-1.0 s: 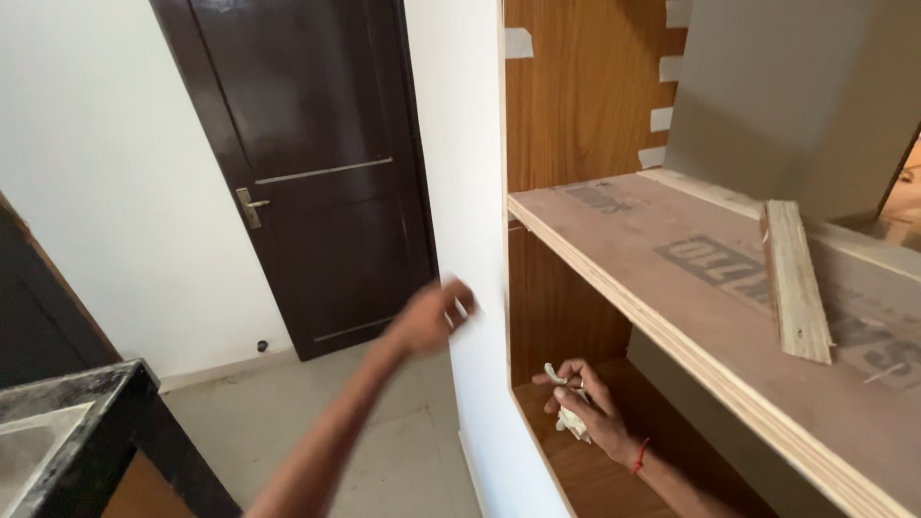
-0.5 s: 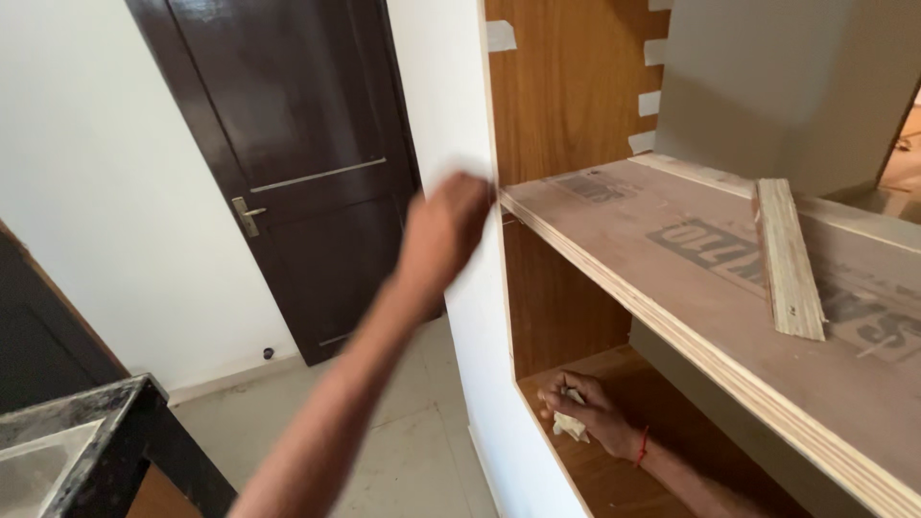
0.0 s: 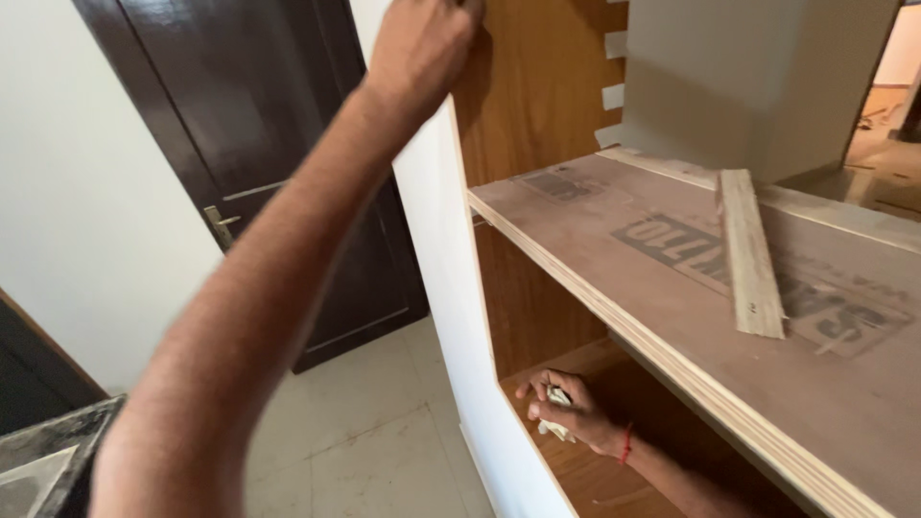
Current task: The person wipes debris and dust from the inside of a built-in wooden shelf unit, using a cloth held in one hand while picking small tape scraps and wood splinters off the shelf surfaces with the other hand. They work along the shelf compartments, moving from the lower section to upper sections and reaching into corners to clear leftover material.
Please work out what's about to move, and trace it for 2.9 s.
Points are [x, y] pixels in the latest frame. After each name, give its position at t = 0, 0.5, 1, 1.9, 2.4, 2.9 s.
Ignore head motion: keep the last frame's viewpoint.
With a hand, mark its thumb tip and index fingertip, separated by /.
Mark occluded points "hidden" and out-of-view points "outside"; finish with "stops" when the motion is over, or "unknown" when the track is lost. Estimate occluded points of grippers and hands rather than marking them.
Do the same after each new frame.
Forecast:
left hand: [456, 26]/[464, 8] [448, 18]/[453, 20] [448, 326]/[457, 316] unknown
right hand: [532, 410]/[548, 403] [532, 405]/[545, 399] [533, 407]/[521, 371] [533, 407]/[518, 408] stops

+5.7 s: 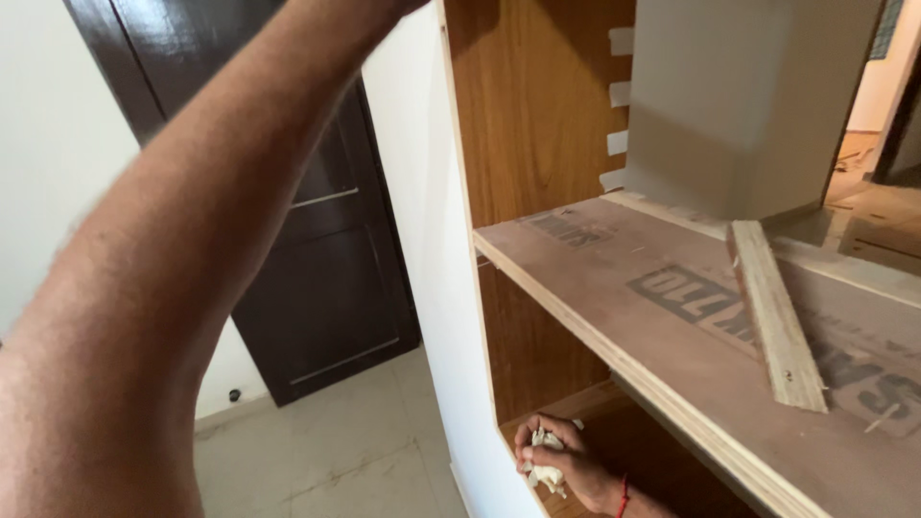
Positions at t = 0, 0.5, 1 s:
right hand: [526, 453]/[523, 449] [525, 448]/[518, 441] [532, 429]/[518, 433]

